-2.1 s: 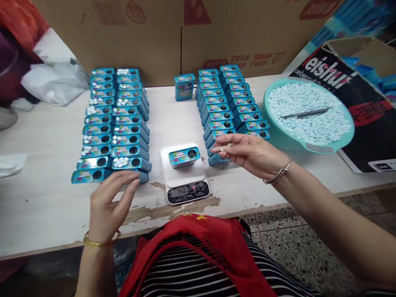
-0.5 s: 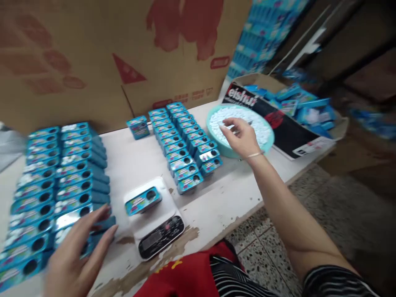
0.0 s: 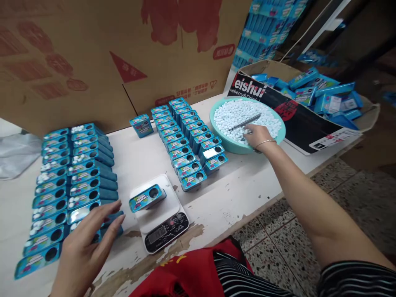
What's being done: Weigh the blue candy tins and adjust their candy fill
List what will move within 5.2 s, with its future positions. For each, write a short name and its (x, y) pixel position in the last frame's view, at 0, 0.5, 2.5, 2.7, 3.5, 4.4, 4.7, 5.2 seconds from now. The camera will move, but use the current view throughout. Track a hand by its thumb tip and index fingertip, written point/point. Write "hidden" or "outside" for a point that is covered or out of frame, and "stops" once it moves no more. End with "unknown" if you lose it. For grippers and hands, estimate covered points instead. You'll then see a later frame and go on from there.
blue candy tin: (147, 199) (147, 199) (147, 199) (147, 199) (147, 199) (147, 199) (155, 198) (145, 155)
left hand: (121, 224)/(121, 208) (107, 234)/(109, 219) (112, 244)/(114, 231) (114, 243)/(116, 230) (120, 243)/(122, 230) (138, 222)/(137, 204) (157, 214)/(159, 194) (145, 159)/(143, 150)
right hand: (244, 135)/(242, 130) (234, 121)/(240, 121) (243, 141)/(255, 139) (246, 140)/(251, 139) (148, 193)/(147, 199) (202, 209)/(204, 206) (203, 207)/(204, 206) (175, 210)/(171, 209)

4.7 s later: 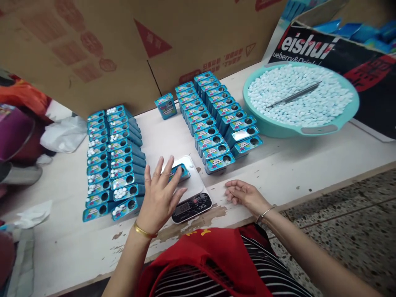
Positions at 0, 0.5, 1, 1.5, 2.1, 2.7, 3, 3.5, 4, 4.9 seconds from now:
blue candy tin: (180, 173) (169, 132) (172, 110) (172, 108) (166, 106) (168, 110) stops
blue candy tin: (126, 209) (126, 209) (126, 209) (126, 209) (126, 209) (136, 209) (143, 205) (184, 172) (178, 176) (180, 176)
left hand: (183, 189)/(185, 171) (169, 137)/(167, 128) (188, 142)/(186, 143) (169, 109)/(169, 110) (168, 110)/(161, 84) (137, 216)/(132, 209) (139, 215)/(138, 216) (188, 180)/(185, 175) (150, 192)/(148, 183) (180, 183)/(175, 170)
right hand: (228, 188)/(228, 187) (199, 187)/(195, 186) (224, 179)/(221, 188) (223, 179)/(220, 189) (220, 177)/(218, 188) (224, 194)/(222, 191) (219, 204)/(216, 200) (273, 160)/(268, 159) (303, 108)/(280, 111) (198, 173)/(193, 165)

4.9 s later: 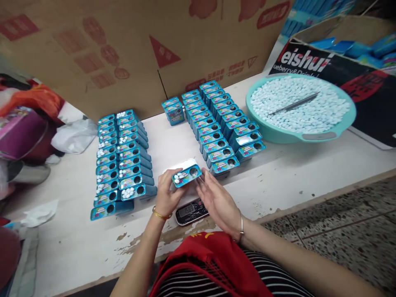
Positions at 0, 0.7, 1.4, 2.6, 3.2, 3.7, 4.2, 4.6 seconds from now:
blue candy tin: (187, 176) (176, 177) (179, 176) (184, 176) stops
handful of white candies: hidden (198, 183) (211, 187) hidden (218, 198) (226, 201) hidden hidden
left hand: (186, 183)/(182, 170) (176, 186)/(185, 180) (182, 184)/(177, 173) (234, 224)/(234, 222) (193, 185)/(196, 182) (181, 178)/(185, 170) (151, 194)/(152, 185) (177, 189)/(177, 174)
right hand: (206, 172)/(200, 165) (195, 172)/(191, 167) (211, 179)/(205, 178) (229, 212)/(227, 209) (216, 190)/(208, 188) (222, 191)/(216, 191) (219, 187)/(212, 178) (220, 185)/(218, 185)

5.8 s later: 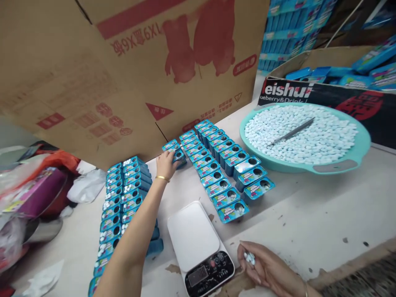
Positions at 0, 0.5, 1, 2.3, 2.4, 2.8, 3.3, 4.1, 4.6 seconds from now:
blue candy tin: (155, 246) (147, 257) (184, 235) (189, 233) stops
handful of white candies: (249, 258) (251, 268) (259, 278) (248, 276) (246, 274) hidden hidden hidden hidden
left hand: (179, 160)/(176, 152) (149, 260)/(146, 252) (184, 246)/(178, 248) (173, 257)/(177, 242) (176, 253)/(181, 239) (186, 241)/(190, 234) (180, 245)/(184, 236) (180, 248)/(182, 237) (189, 246)/(186, 229)
right hand: (240, 241)/(240, 259) (242, 254)/(243, 268) (248, 263)/(246, 272) (240, 263)/(234, 262) (238, 262)/(233, 262) (225, 255)/(224, 260) (192, 232)/(189, 237) (195, 235)/(183, 223) (263, 161)/(261, 154)

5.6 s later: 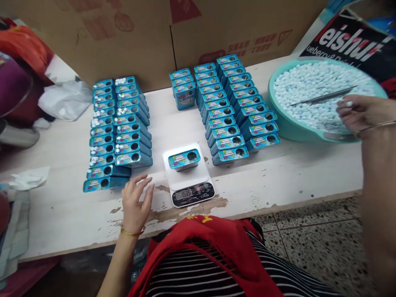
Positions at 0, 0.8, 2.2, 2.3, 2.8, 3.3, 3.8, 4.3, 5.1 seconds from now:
blue candy tin: (184, 159) (180, 160) (183, 99) (182, 99) (186, 101) stops
blue candy tin: (131, 159) (131, 159) (131, 159) (131, 159) (135, 160) (190, 161) (182, 162) (182, 162) (185, 168)
left hand: (152, 186)/(153, 179) (175, 174)/(168, 156) (183, 103)/(182, 92) (181, 102)/(180, 91) (137, 167)/(134, 168) (194, 167)/(188, 165) (154, 180)/(150, 174) (152, 184)/(151, 178) (180, 175)/(188, 170)
right hand: (342, 94)/(348, 103) (194, 158)/(186, 153) (231, 176)/(222, 182) (231, 177)/(222, 183) (231, 183)/(225, 187) (235, 194)/(230, 191) (228, 189)/(224, 188) (192, 159)/(190, 163) (201, 168)/(195, 169)

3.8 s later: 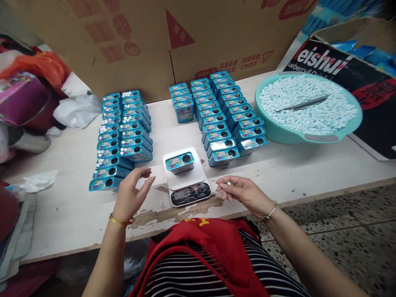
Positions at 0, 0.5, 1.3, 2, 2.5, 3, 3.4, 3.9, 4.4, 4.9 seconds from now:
blue candy tin: (180, 162) (180, 162) (182, 167) (180, 172) (180, 163) stops
handful of white candies: hidden hidden hidden (199, 179) (214, 187) (214, 192) (214, 196) (215, 201) (213, 190) (217, 193)
left hand: (154, 177)/(152, 172) (153, 181)/(152, 177) (178, 173)/(185, 167) (176, 174)/(176, 164) (180, 176)/(172, 160) (226, 215)/(226, 215) (216, 218)/(221, 218) (212, 203)/(219, 202) (186, 157)/(187, 158) (185, 163)/(188, 161)
right hand: (220, 184)/(218, 184) (187, 157)/(186, 161) (197, 167)/(191, 168) (195, 168)/(192, 171) (211, 177)/(204, 177) (223, 201)/(217, 198) (218, 204)/(217, 201) (212, 190)/(210, 189) (212, 180)/(205, 179) (214, 184)/(207, 184)

